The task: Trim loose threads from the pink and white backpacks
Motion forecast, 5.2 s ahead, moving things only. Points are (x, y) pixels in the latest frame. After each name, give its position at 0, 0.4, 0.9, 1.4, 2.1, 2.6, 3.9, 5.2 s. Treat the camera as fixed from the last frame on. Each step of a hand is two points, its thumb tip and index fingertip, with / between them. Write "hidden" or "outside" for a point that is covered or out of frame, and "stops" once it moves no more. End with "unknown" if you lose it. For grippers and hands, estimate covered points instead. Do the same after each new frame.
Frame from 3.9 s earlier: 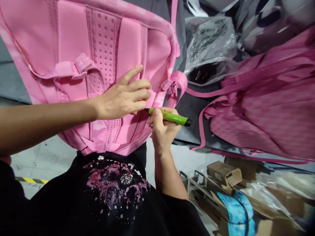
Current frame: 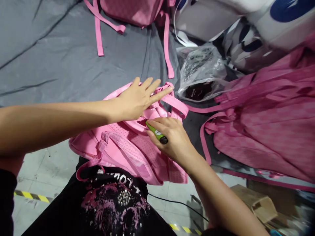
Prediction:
pink camouflage backpack: (133, 141) (132, 138) (131, 135) (130, 134) (130, 135) (131, 136) (138, 144) (138, 142)
green thread trimmer: (157, 133) (161, 133) (155, 130) (156, 132) (156, 131) (155, 130) (136, 126) (136, 124)
left hand: (145, 109)/(172, 89) (146, 110)/(177, 94) (153, 113)/(171, 94) (149, 112)/(171, 94) (148, 110)/(170, 93) (144, 112)/(165, 88) (122, 107)/(145, 82) (120, 105)/(146, 84)
right hand: (148, 130)/(145, 126) (153, 132)/(149, 125) (148, 129)/(145, 127) (147, 129)/(143, 127) (148, 127)/(146, 123) (148, 127)/(147, 122) (130, 124)/(129, 116) (128, 118)/(127, 113)

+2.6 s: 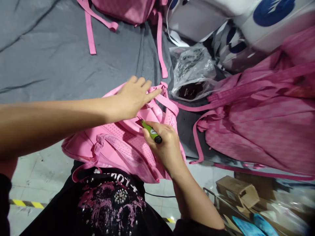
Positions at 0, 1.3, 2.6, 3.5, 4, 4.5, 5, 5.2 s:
pink camouflage backpack: (127, 138) (134, 145) (134, 143) (131, 142) (121, 138) (126, 133) (126, 126) (138, 140)
green thread trimmer: (151, 131) (132, 128) (131, 126) (130, 124) (207, 125) (198, 88) (205, 99) (209, 105)
left hand: (140, 113)/(159, 88) (117, 108)/(140, 82) (115, 106)/(140, 85) (115, 105)/(140, 84) (114, 100)/(135, 84) (113, 97)/(132, 81) (114, 95)/(133, 78) (136, 98)/(154, 78)
right hand: (144, 129)/(142, 123) (126, 126)/(124, 118) (123, 120)/(122, 115) (122, 119)/(121, 113) (200, 107)/(194, 101) (191, 85)/(195, 88) (203, 92)/(199, 90) (208, 102)/(205, 100)

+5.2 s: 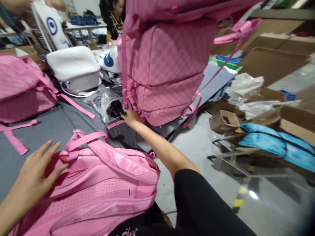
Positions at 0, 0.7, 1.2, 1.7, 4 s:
pink camouflage backpack: (91, 187) (82, 227) (94, 207) (83, 203) hidden
green thread trimmer: (125, 115) (100, 167) (79, 175) (62, 174) (172, 152)
small black tag: (121, 115) (77, 177) (70, 180) hidden hidden
left hand: (62, 162)/(64, 141) (66, 185)/(62, 179) (51, 201)/(51, 188) (61, 193)/(39, 176) (109, 129)/(109, 137)
right hand: (122, 115)/(122, 114) (85, 168)/(87, 170) (80, 177)/(76, 180) (62, 177)/(56, 184) (172, 153)/(169, 149)

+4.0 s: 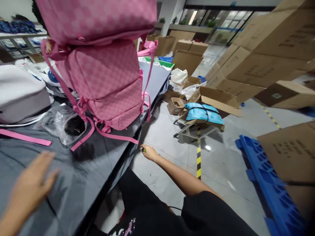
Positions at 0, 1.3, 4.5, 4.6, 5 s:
green thread trimmer: (143, 149) (158, 127) hidden (164, 127) hidden
left hand: (66, 156)/(71, 164) (126, 165)/(129, 152) (155, 124)/(154, 128) (156, 125)/(154, 128) (160, 124)/(159, 122)
right hand: (143, 151)/(140, 148) (159, 129)/(155, 128) unknown

